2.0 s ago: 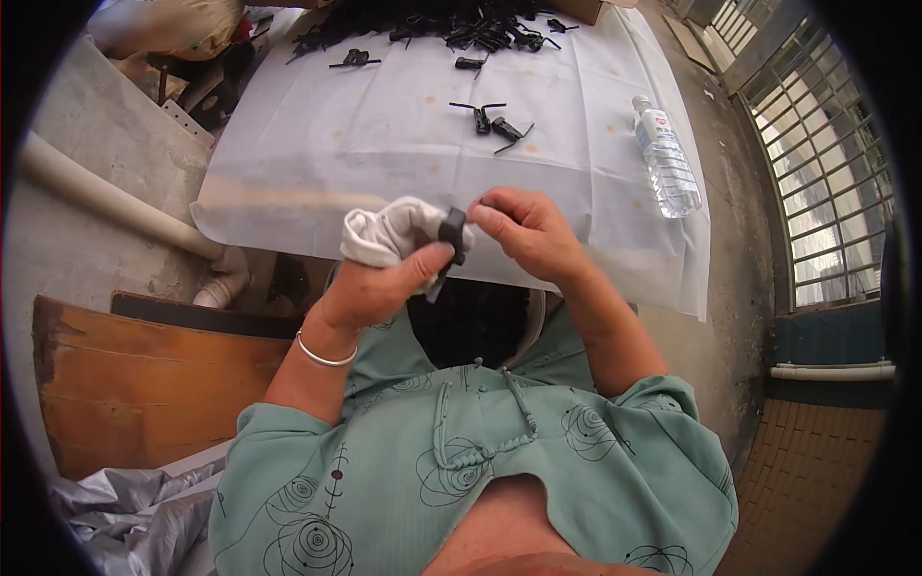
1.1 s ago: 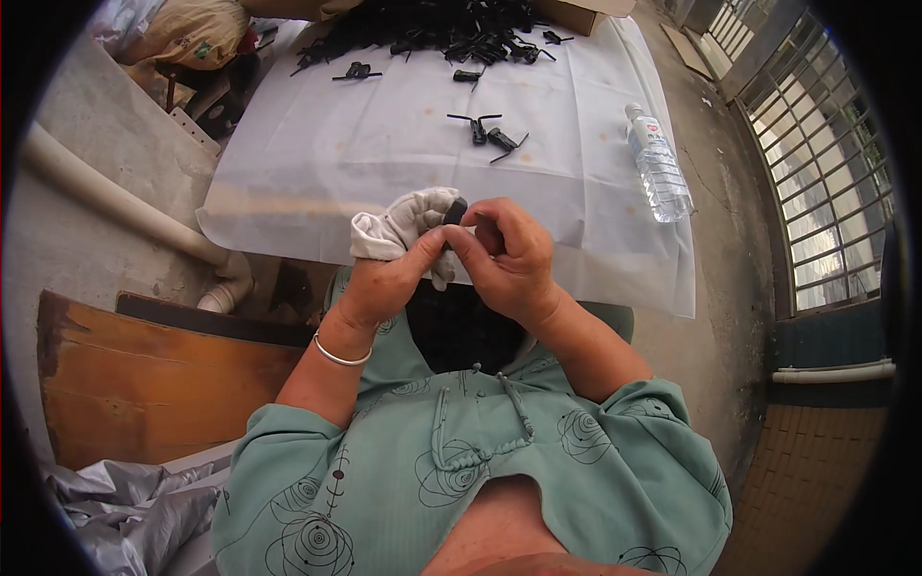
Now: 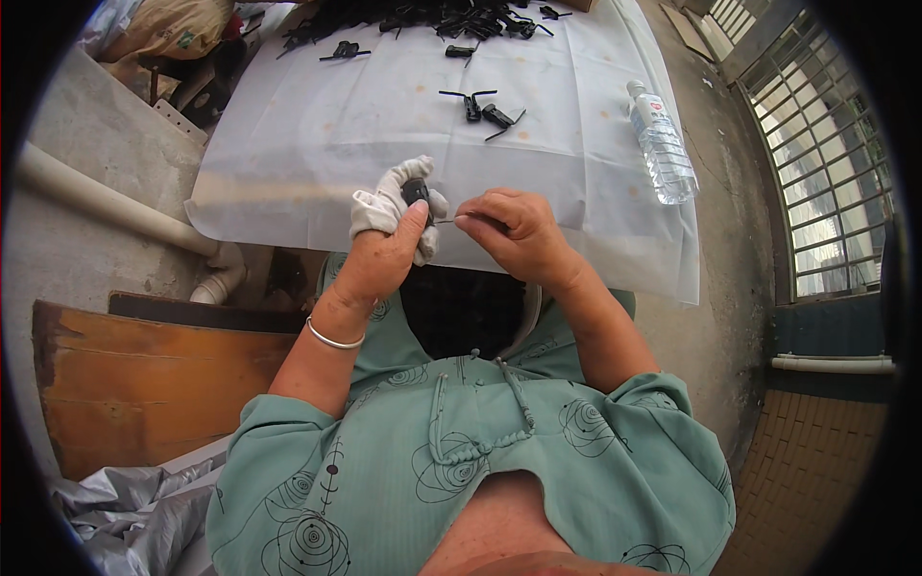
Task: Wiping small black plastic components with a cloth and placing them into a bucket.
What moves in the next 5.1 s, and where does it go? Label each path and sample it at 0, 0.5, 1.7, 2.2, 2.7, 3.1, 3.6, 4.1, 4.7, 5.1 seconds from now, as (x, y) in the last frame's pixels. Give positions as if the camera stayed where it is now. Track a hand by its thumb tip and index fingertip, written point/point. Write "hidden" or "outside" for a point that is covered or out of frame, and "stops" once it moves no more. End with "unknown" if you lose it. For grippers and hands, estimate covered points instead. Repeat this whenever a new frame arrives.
small black plastic clip: (416, 197) (434, 212) hidden hidden hidden hidden hidden hidden hidden hidden
small black plastic clip: (496, 117) (496, 117) (487, 126) (454, 171) (449, 180) (429, 175) (435, 185) (443, 225) hidden hidden
small black plastic clip: (471, 108) (471, 108) (471, 108) (471, 108) (471, 108) (471, 108) (471, 108) (471, 108) (452, 183) (453, 172)
small trimming knife: (470, 219) (477, 226) hidden hidden hidden (474, 195) (470, 196) hidden hidden hidden
left hand: (426, 202)/(428, 173) (427, 218)/(453, 187) (424, 180)/(432, 169) (448, 185)/(449, 165) (451, 202)/(448, 170) (439, 188)/(432, 157) (439, 200)/(450, 170) (445, 234)/(450, 203) (427, 185)/(441, 155) (448, 190)/(452, 166)
right hand: (462, 221)/(461, 212) (466, 240)/(472, 232) (503, 142)/(502, 136) (448, 206)/(459, 193) (453, 189)/(461, 201) (462, 198)/(460, 199) (452, 201)/(461, 211) (459, 231)/(475, 243) (465, 194)/(471, 175) (444, 243)/(448, 218)

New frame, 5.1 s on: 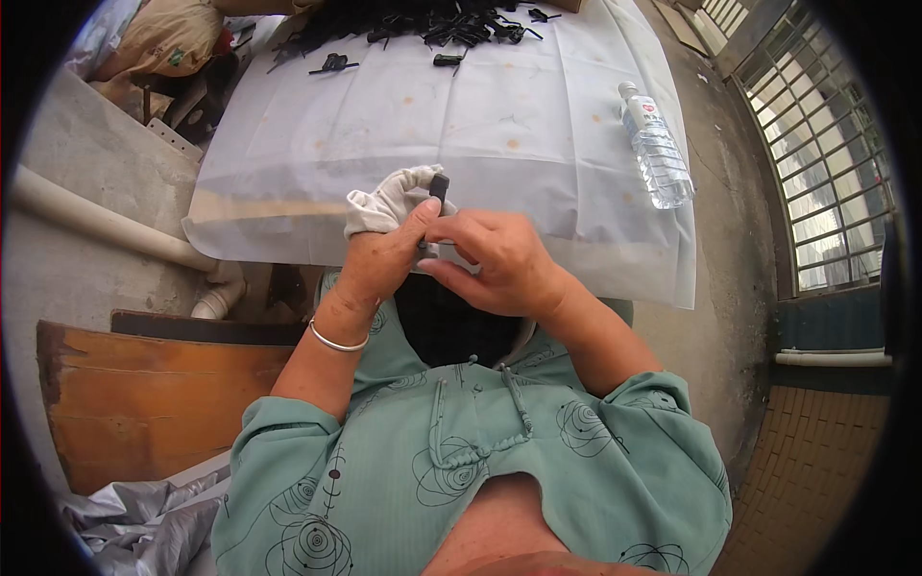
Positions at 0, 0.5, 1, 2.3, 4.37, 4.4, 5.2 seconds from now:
small black plastic clip: (436, 192) (437, 204) (429, 209) (435, 204) hidden hidden hidden
pile of black plastic clips: (418, 22) (418, 22) (418, 22) (418, 22) (441, 72) (441, 74) (459, 124)
left hand: (435, 206)/(440, 181) (441, 217)/(440, 184) (433, 218)/(429, 179) (437, 217)/(443, 192) (419, 20)/(419, 12) (421, 24)/(421, 14) (390, 103)/(397, 75)
right hand: (433, 261)/(435, 236) (454, 207)/(460, 214) (435, 203)/(435, 230) (438, 214)/(444, 228) (457, 4)/(454, 12) (460, 7)/(456, 16) (530, 88)/(529, 90)

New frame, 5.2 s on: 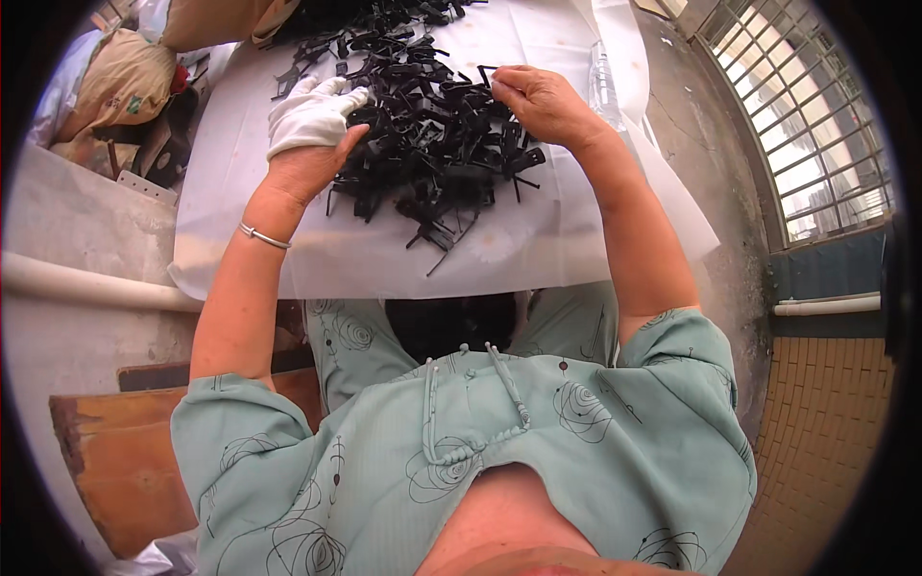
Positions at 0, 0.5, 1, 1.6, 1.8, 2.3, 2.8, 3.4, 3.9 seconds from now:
small black plastic clip: (436, 233) (436, 233) (397, 201) (408, 204) (415, 210) (420, 222) (415, 237) (404, 253) (414, 269)
left hand: (356, 122)/(358, 92) (400, 205)/(402, 189) (406, 213)/(392, 200) (454, 264)/(449, 227) (459, 281)/(457, 246) (439, 271)/(433, 237) (430, 281)/(425, 252) (416, 286)/(422, 253) (433, 315)/(439, 289)
right hand: (496, 86)/(495, 87) (459, 219)/(457, 214) (423, 248)/(423, 237) (456, 269)/(479, 264) (449, 251)/(466, 252) (443, 261)/(455, 271) (436, 269)/(438, 287) (455, 291)/(456, 280) (442, 305)/(449, 311)

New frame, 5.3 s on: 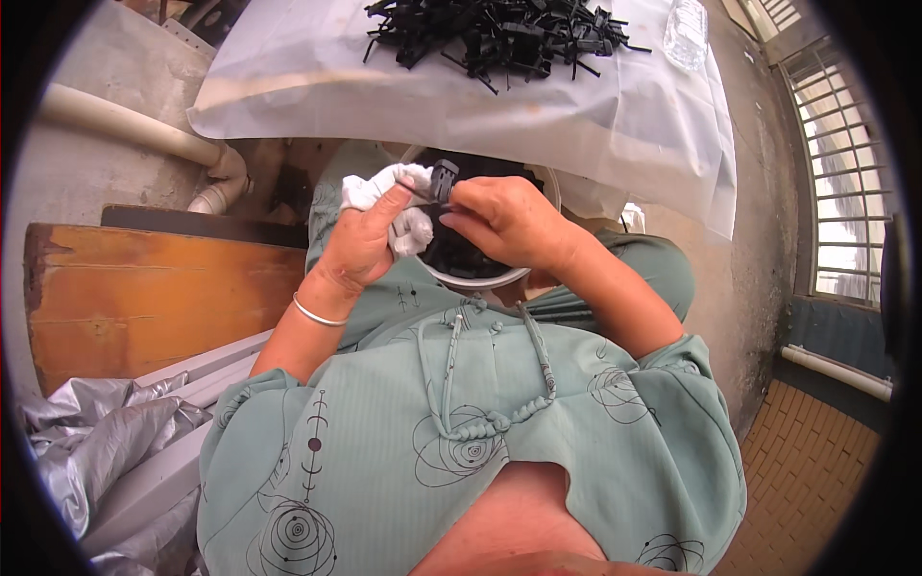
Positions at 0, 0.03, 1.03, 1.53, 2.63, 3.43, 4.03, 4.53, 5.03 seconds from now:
small black plastic clip: (442, 183) (444, 179) (448, 154) (451, 140) (482, 123) (439, 102) (457, 120) (450, 136) hidden
small trimming knife: hidden hidden (592, 100) hidden (511, 101) (503, 132) (496, 116) (489, 105) hidden
left hand: (418, 192)/(434, 194) (414, 178)/(433, 178) (482, 248)/(488, 199) (436, 130)/(446, 120) (486, 140)/(490, 113) (450, 110)/(452, 83) (464, 137)/(479, 112) (450, 137)/(456, 107) (458, 103)/(456, 84)
right hand: (452, 220)/(467, 210) (453, 220)/(465, 210) (556, 102)/(568, 112) (469, 180)/(474, 164) (502, 106)/(513, 118) (485, 142)/(487, 133) (478, 131)/(483, 152) (474, 109)/(489, 116) (475, 127)/(483, 124)

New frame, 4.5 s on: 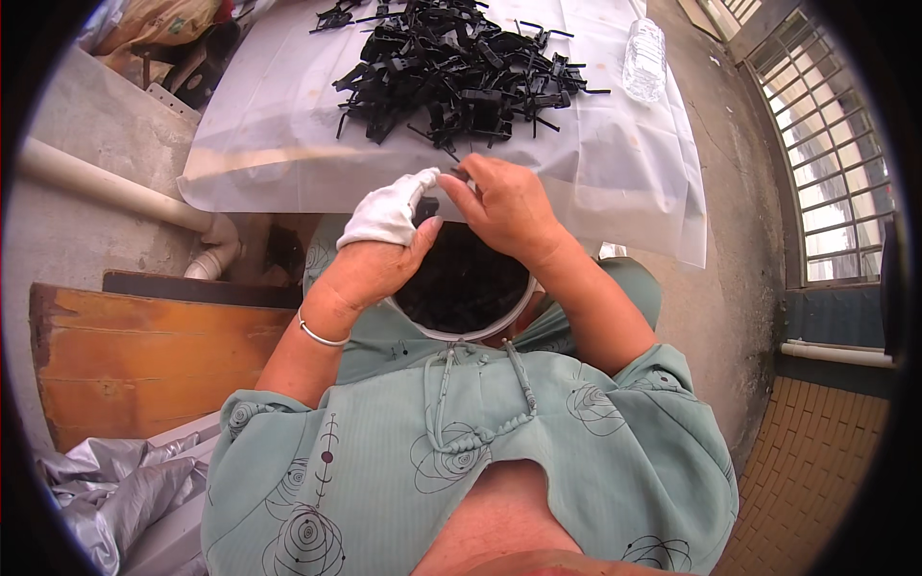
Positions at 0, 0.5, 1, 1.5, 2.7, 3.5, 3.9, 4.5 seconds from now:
small black plastic clip: hidden (431, 168) (440, 178) (424, 202) (427, 199) hidden hidden hidden
small black plastic clip: hidden hidden hidden hidden hidden (465, 141) (470, 155) (455, 173)
left hand: (427, 211)/(429, 180) (432, 174)/(428, 155) (445, 191)/(445, 167) (425, 212)/(426, 182) (431, 211)/(437, 185) (452, 160)/(440, 135) (467, 155)/(457, 137) (456, 192)/(456, 164)
right hand: (446, 181)/(462, 185) (449, 198)/(457, 195) (448, 184)/(453, 202) (427, 196)/(425, 219) (435, 200)/(445, 212) (487, 169)/(487, 160) (482, 177)/(483, 168) (462, 174)/(470, 189)

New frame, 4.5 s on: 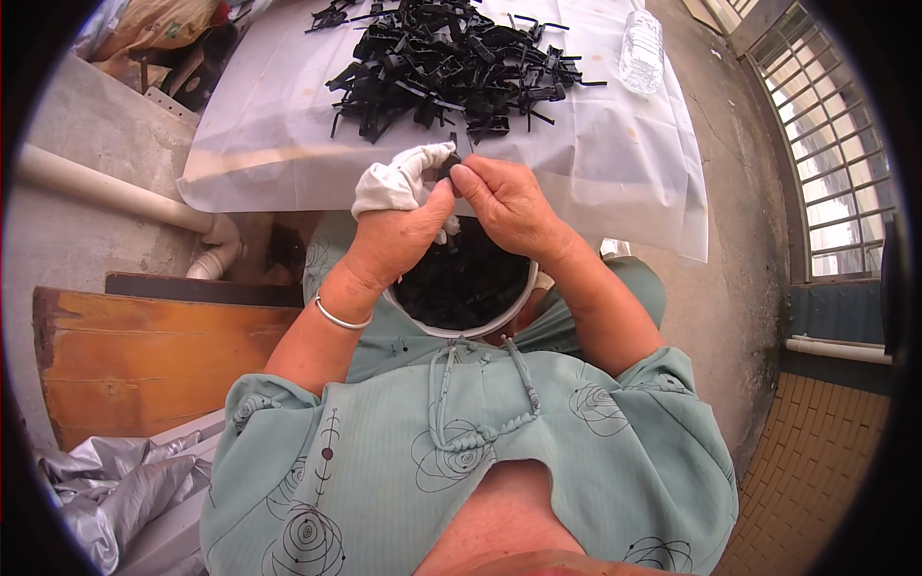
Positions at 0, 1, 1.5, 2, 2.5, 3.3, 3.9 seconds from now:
small black plastic clip: (448, 168) (410, 199) (417, 201) hidden hidden hidden hidden
small black plastic clip: hidden hidden hidden hidden (406, 263) (410, 218) (380, 204)
small trimming knife: hidden (462, 199) hidden hidden hidden hidden (428, 217)
left hand: (449, 187)/(449, 159) (410, 206)/(424, 174) (422, 213)/(430, 192) (391, 264)/(400, 252) (394, 249)/(405, 242) (415, 235)/(410, 204) (398, 214)/(387, 186)
right hand: (455, 169)/(464, 184) (443, 208)/(451, 199) (424, 208)/(431, 216) (440, 297)/(455, 292) (422, 292)/(433, 283) (417, 220)/(431, 233) (419, 219)/(422, 224)

